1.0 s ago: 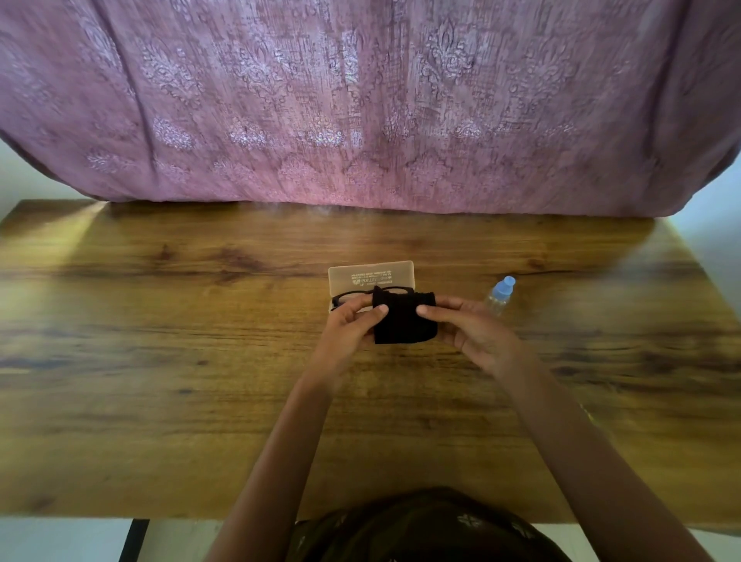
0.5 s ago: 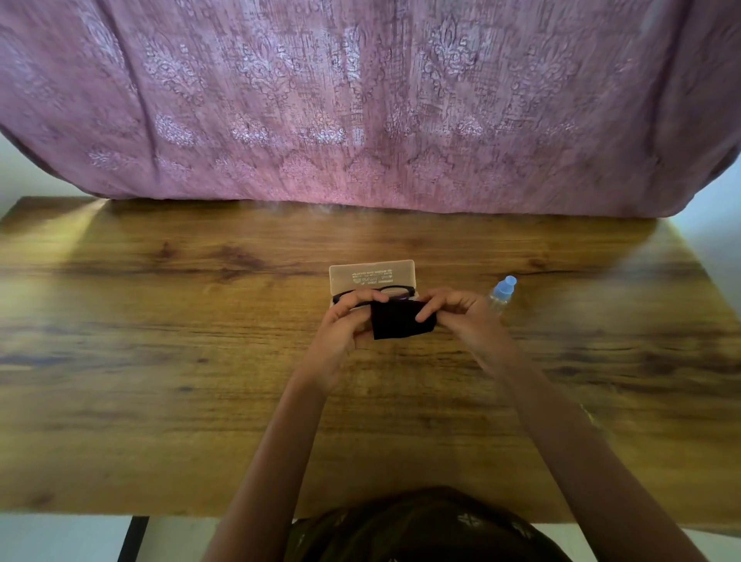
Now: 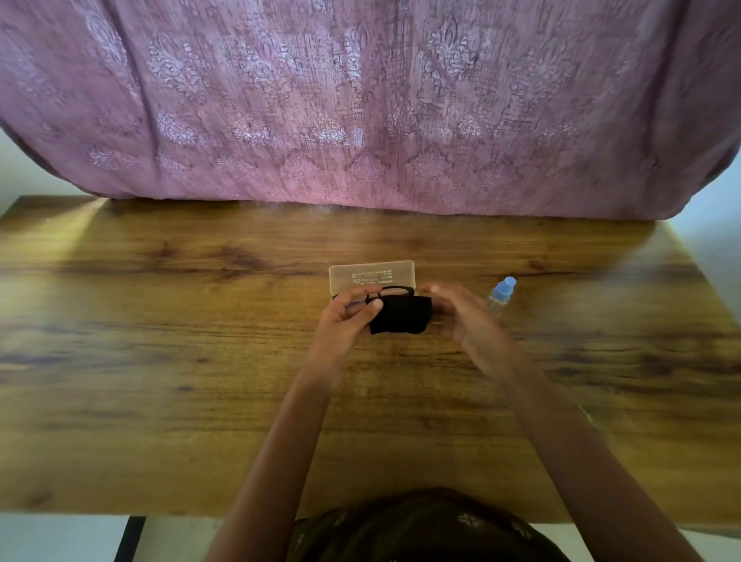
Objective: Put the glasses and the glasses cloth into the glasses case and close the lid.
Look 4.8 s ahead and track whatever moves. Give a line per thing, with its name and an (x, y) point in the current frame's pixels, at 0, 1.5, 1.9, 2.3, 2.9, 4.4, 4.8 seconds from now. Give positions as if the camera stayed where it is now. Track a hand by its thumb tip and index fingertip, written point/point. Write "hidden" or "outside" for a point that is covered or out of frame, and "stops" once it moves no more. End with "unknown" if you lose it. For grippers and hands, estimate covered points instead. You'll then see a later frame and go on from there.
black glasses cloth: (401, 314) (406, 321) (403, 320) (402, 316) (420, 308) (376, 305) (385, 304)
left hand: (380, 304)/(381, 289) (384, 307)/(397, 303) (392, 315)/(394, 305) (395, 320)/(395, 291) (361, 306)/(334, 293) (360, 327)/(329, 297) (367, 322)/(334, 287)
right hand: (423, 294)/(415, 294) (415, 313)/(407, 310) (410, 301)/(404, 297) (408, 314)/(403, 305) (425, 304)/(427, 297) (375, 308)/(373, 292) (394, 340)/(394, 252)

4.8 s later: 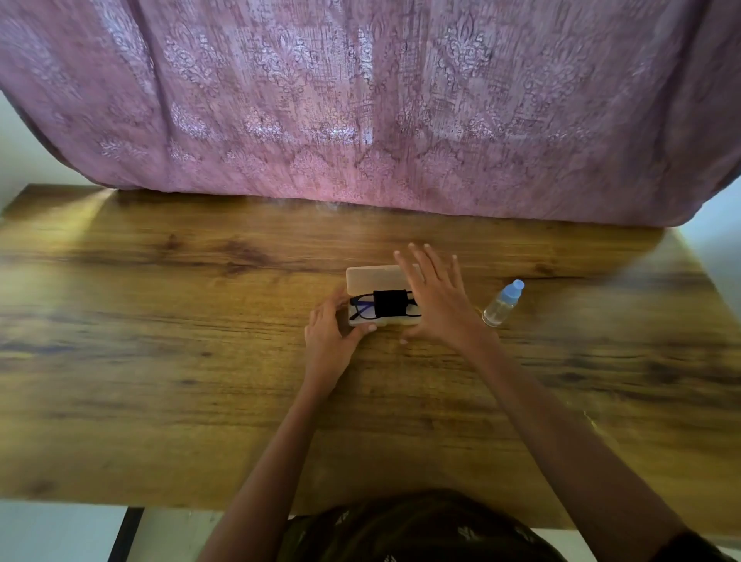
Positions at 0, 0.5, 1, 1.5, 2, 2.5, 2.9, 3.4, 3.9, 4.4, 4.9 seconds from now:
translucent plastic glasses case: (383, 295) (388, 302) (387, 301) (386, 303) (394, 284) (393, 263) stops
small clear spray bottle with blue cap: (502, 302) (502, 302) (502, 302) (502, 302) (502, 302) (502, 302) (503, 304) (503, 306) (472, 258) (459, 257) (460, 256)
left hand: (373, 320)/(341, 284) (373, 319)/(347, 286) (369, 319)/(366, 286) (371, 324)/(367, 293) (367, 302)/(358, 264) (370, 276)/(361, 241) (369, 277)/(359, 243) (371, 277)/(360, 245) (371, 278)/(360, 245) (371, 276)/(358, 242) (372, 276)/(343, 250)
right hand: (400, 340)/(402, 251) (410, 327)/(408, 279) (418, 322)/(407, 290) (419, 324)/(409, 295) (431, 300)/(421, 265) (429, 277)/(421, 244) (464, 256)/(468, 247) (483, 326)/(504, 308) (456, 277)/(467, 269) (442, 280)/(462, 262) (424, 312)/(444, 287)

